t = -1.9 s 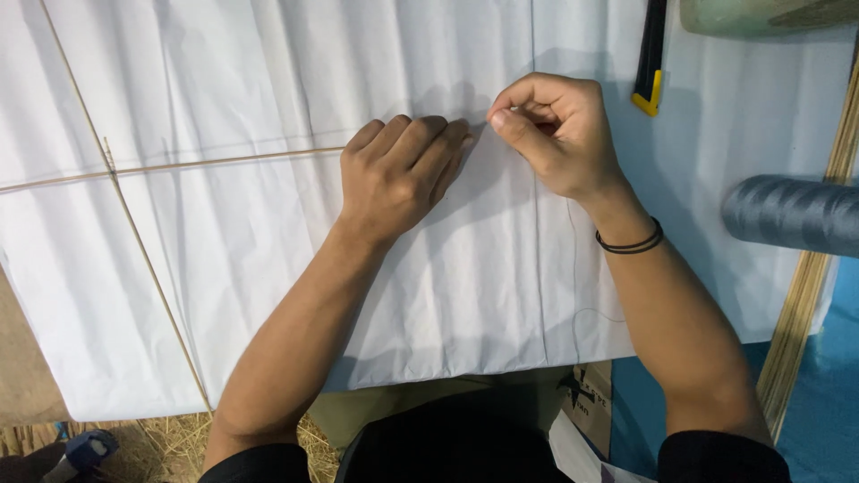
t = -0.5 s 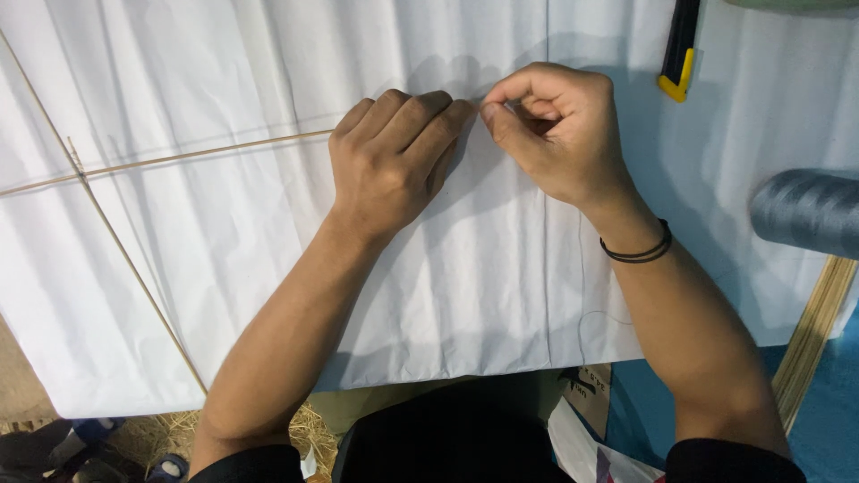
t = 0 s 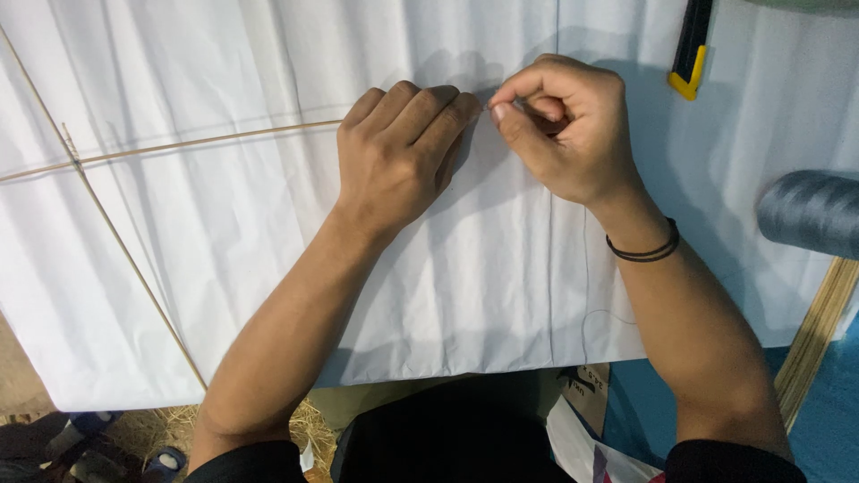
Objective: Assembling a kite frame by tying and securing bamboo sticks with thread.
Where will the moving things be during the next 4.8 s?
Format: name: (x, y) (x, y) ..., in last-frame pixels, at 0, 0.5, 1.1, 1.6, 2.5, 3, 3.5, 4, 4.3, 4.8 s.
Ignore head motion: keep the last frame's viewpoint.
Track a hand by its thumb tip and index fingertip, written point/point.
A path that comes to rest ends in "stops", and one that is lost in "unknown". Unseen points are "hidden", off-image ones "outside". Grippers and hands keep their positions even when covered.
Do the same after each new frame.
crossed bamboo kite frame: (78, 162) (80, 162) (86, 172) (83, 179) (87, 178) (89, 188) (90, 191) (87, 195) (85, 200) (80, 201)

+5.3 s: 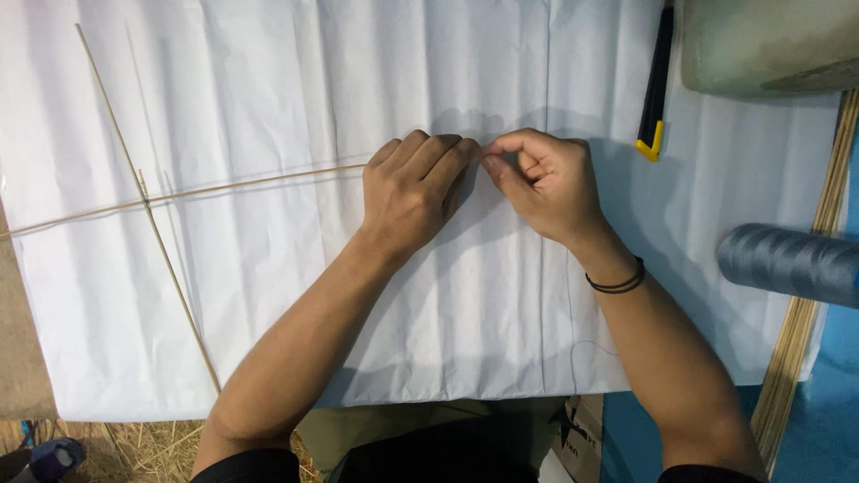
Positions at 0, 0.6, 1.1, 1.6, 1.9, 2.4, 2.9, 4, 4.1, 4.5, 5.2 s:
crossed bamboo kite frame: (146, 201) (141, 190) (143, 180) (149, 183) (144, 188) (155, 184) (151, 184) (157, 192) (149, 201) (30, 365) outside
thin grey thread: (482, 153) (490, 145) (491, 147) (496, 150) (490, 158) (490, 153) (496, 159) (500, 117) (499, 117) (529, 218) (566, 298)
left hand: (470, 146)/(474, 146) (475, 151)/(475, 152) (477, 151)/(476, 153) (480, 155)/(477, 157) (473, 151)/(473, 153) (479, 151)/(477, 152) (480, 156)/(479, 158) (487, 144)/(490, 138) (487, 146)/(494, 142) (541, 292)/(547, 286) outside
right hand: (489, 157)/(489, 153) (501, 146)/(495, 146) (498, 146)/(494, 149) (504, 148)/(498, 148) (498, 158)/(495, 159) (495, 156)/(491, 158) (500, 155)/(500, 157) (504, 142)/(500, 147) (504, 146)/(501, 151) (554, 304)/(529, 285) (598, 431)/(593, 431)

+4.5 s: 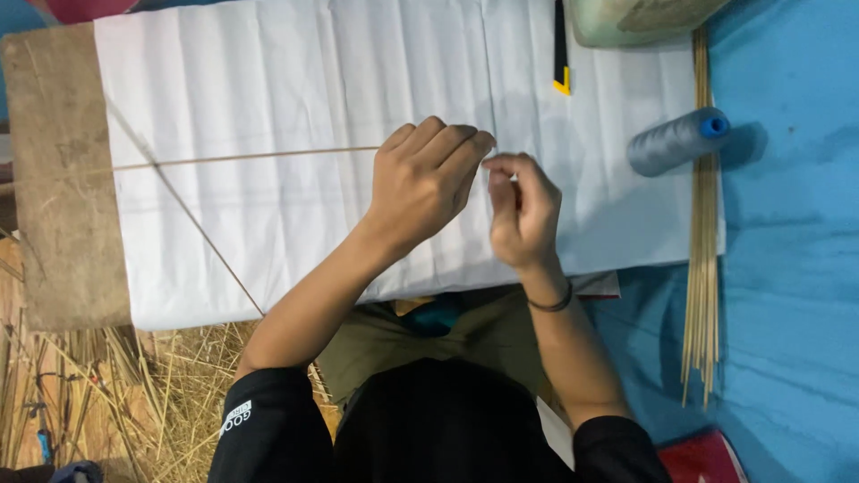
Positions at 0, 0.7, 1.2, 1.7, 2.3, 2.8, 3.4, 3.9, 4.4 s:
crossed bamboo kite frame: (156, 165) (134, 250) (180, 232) (155, 242) (132, 225) (106, 251) hidden hidden (155, 95)
thin grey thread: (489, 158) (524, 211) (518, 199) (510, 201) (503, 211) (508, 187) (542, 185) stops
left hand: (480, 138)/(485, 140) (498, 220)/(504, 220) (499, 226)/(504, 226) (486, 196)/(490, 195) (461, 158)/(464, 159) (450, 132)/(452, 138) unknown
right hand: (497, 167)/(481, 163) (542, 255)/(535, 246) (509, 216)/(528, 195) (510, 243)/(539, 239) (534, 286)/(553, 298) (524, 278)/(552, 292) (390, 340)/(392, 306) (377, 323)/(386, 318) (358, 327)/(351, 334)

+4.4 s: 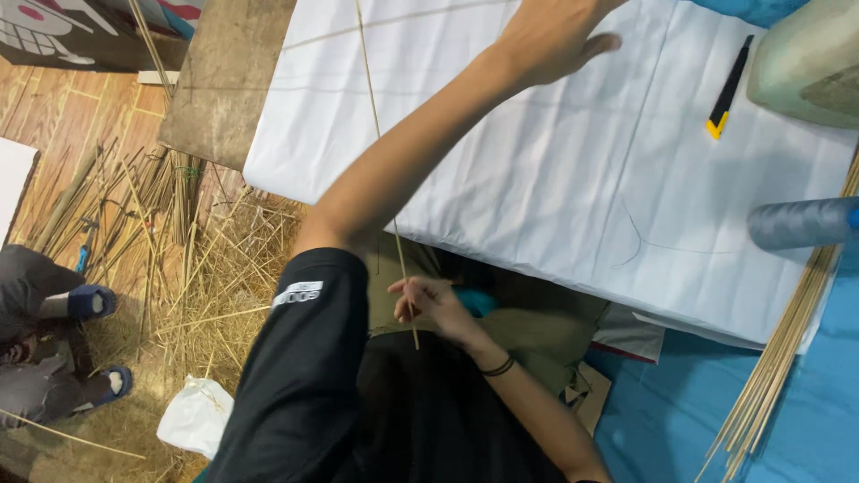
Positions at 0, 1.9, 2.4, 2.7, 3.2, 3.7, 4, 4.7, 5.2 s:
crossed bamboo kite frame: (361, 26) (377, 51) (352, 11) (339, 45) (365, 38) (354, 37) (367, 44) (415, 90) (382, 62)
thin grey thread: (636, 239) hidden hidden hidden hidden hidden hidden (553, 263) (564, 238)
left hand: (606, 49)/(617, 13) (412, 274)/(405, 266) (403, 268)/(408, 256) (401, 263)/(403, 252) (413, 254)/(414, 237) (433, 293)/(445, 276) (444, 302)/(441, 294) (487, 315)/(479, 302) (514, 341)/(520, 331)

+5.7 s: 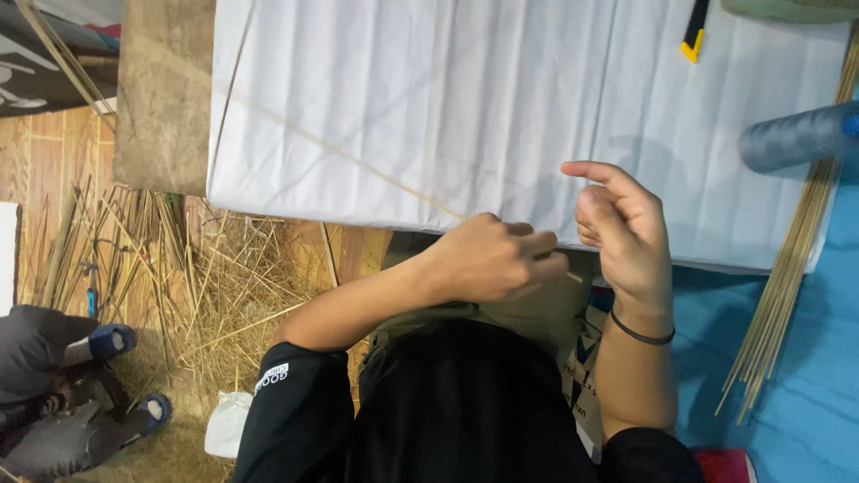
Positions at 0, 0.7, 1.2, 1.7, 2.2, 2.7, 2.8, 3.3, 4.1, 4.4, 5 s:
crossed bamboo kite frame: (231, 91) (266, 157) (288, 158) (285, 159) (284, 160) (278, 162) (279, 163) (243, 133) (396, 78) (426, 110) (432, 120)
thin grey thread: (566, 174) (551, 205) (540, 212) (543, 213) (544, 213) (544, 212) (543, 214) (556, 232) (479, 291) (487, 302) (503, 295)
left hand: (544, 268)/(543, 258) (524, 208)/(530, 205) (520, 208)/(530, 207) (522, 208)/(530, 204) (525, 206)/(531, 202) (527, 206)/(532, 205) (529, 206)/(533, 205) (537, 219)/(539, 215) (454, 314)/(459, 304) (447, 302)/(460, 299) (481, 298)/(487, 291)
right hand: (585, 193)/(566, 165) (564, 209)/(542, 197) (553, 219)/(548, 207) (556, 219)/(548, 218) (560, 219)/(551, 223) (561, 220)/(551, 219) (557, 220)/(548, 219) (567, 242)/(559, 245) (482, 332)/(480, 328) (491, 328)/(490, 330) (478, 334)/(479, 332)

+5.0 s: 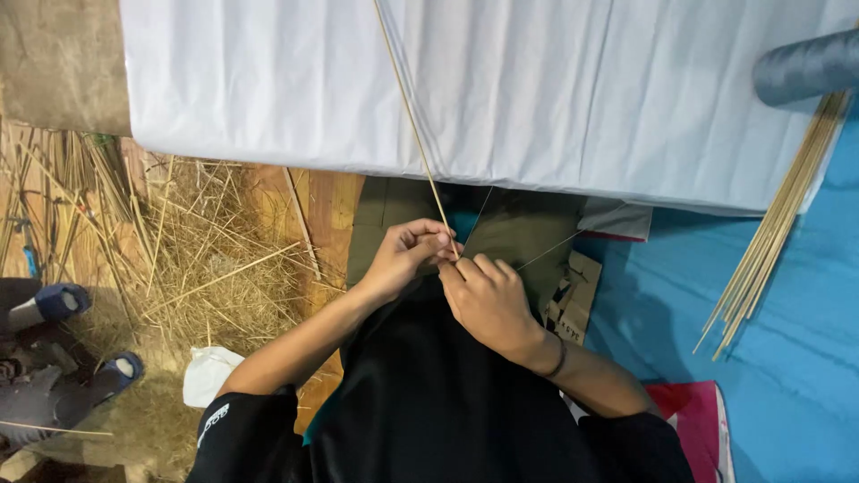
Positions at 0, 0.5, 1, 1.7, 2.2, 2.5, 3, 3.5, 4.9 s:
crossed bamboo kite frame: (385, 30) outside outside outside outside outside outside outside (369, 0)
left hand: (448, 238)/(454, 231) (454, 264)/(450, 233) (451, 272)/(451, 248) (449, 279)/(449, 255) (448, 280)/(448, 252) (450, 281)/(449, 249) (449, 283)/(452, 255) (446, 282)/(450, 252) (444, 273)/(446, 244)
right hand: (445, 275)/(447, 273) (476, 275)/(487, 258) outside outside outside outside outside outside (492, 222)/(499, 203)

